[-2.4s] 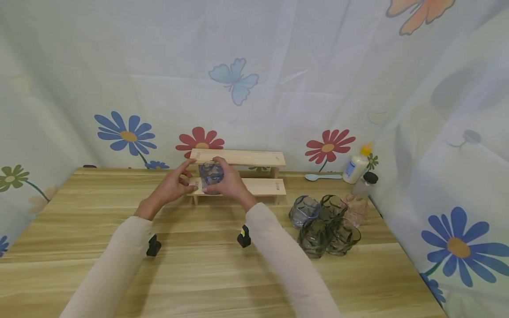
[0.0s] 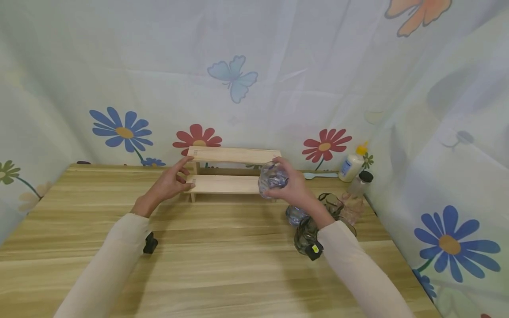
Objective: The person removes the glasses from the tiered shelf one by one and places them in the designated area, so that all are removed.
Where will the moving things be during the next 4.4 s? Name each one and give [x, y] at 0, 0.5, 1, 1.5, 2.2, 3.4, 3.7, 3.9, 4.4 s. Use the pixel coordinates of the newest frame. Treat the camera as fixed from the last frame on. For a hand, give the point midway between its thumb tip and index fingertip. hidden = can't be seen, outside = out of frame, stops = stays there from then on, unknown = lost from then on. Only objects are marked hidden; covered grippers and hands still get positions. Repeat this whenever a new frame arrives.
blue-tinted glass tumbler: [274, 179] [303, 185] [326, 192] [348, 202] [375, 219] [363, 231] stops
right hand: [263, 175] [293, 180] [315, 186] [336, 195] [364, 209] [352, 226] stops

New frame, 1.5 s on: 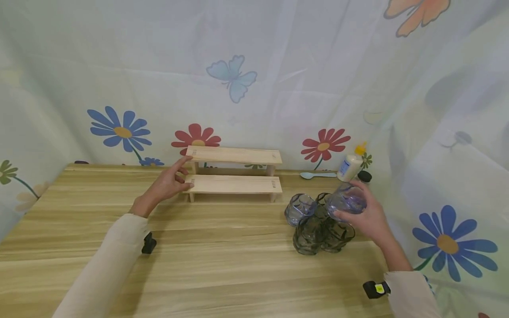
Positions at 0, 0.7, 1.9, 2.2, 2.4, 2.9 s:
blue-tinted glass tumbler: [347, 202] [374, 219] [362, 231] stops
right hand: [335, 195] [363, 209] [350, 225] stops

